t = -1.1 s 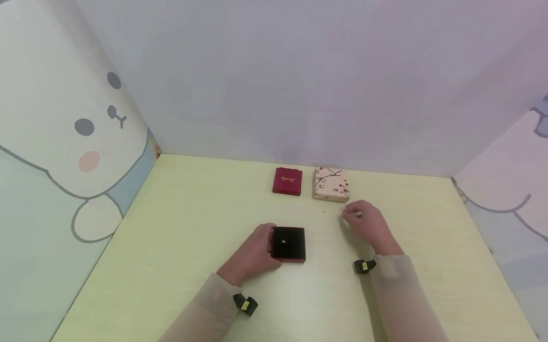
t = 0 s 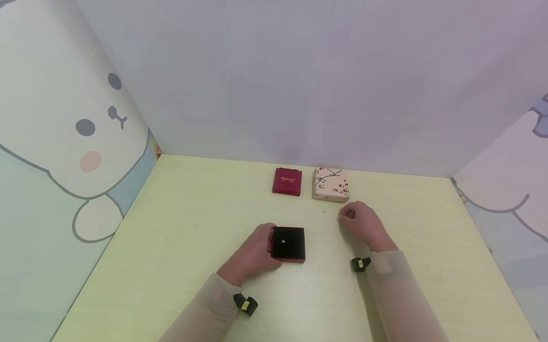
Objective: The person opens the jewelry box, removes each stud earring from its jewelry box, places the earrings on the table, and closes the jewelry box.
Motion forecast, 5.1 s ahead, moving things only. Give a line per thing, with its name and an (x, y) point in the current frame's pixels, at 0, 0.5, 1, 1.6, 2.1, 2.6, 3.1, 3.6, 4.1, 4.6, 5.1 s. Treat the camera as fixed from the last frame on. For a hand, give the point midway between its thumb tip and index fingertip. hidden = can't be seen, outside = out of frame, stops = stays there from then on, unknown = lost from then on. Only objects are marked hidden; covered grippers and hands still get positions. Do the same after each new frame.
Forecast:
small stud earring: (283, 241) (283, 241) (283, 241) (283, 241) (283, 241) (283, 241) (283, 241) (282, 242) (284, 242) (295, 234) (321, 215)
right hand: (343, 218) (336, 218) (316, 225) (290, 238) (285, 242) (284, 243) (284, 244) (284, 247) (286, 246) (297, 238) (322, 219)

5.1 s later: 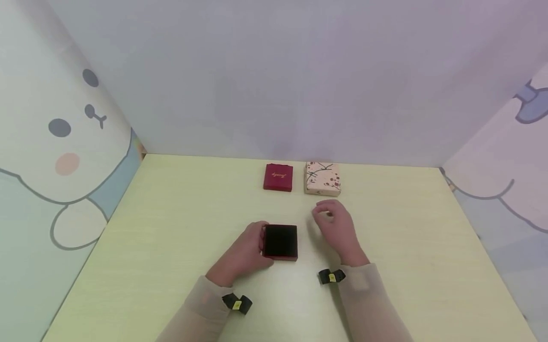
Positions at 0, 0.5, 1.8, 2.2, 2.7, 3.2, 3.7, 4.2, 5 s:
right hand: (315, 214) (323, 213) (321, 214) (324, 209) (303, 189) (286, 181) (278, 174) (275, 172) (271, 179)

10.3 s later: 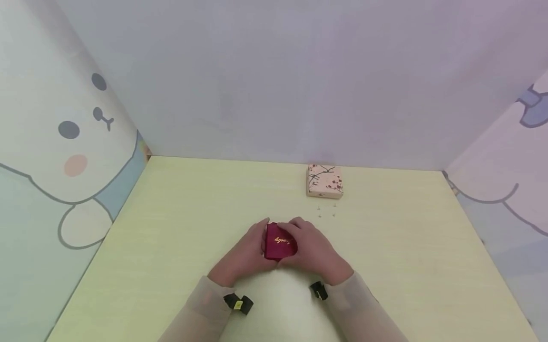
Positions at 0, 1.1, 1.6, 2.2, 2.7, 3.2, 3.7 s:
red jewelry box base with black insert: (281, 246) (282, 247) (283, 237) (282, 211) (278, 193) (277, 184) (277, 184)
red jewelry box lid with gold lettering: (282, 241) (282, 241) (283, 230) (283, 205) (278, 188) (277, 178) (277, 178)
left hand: (275, 243) (274, 244) (281, 237) (284, 211) (275, 194) (273, 186) (273, 185)
right hand: (277, 247) (284, 247) (284, 236) (285, 208) (281, 192) (280, 182) (281, 183)

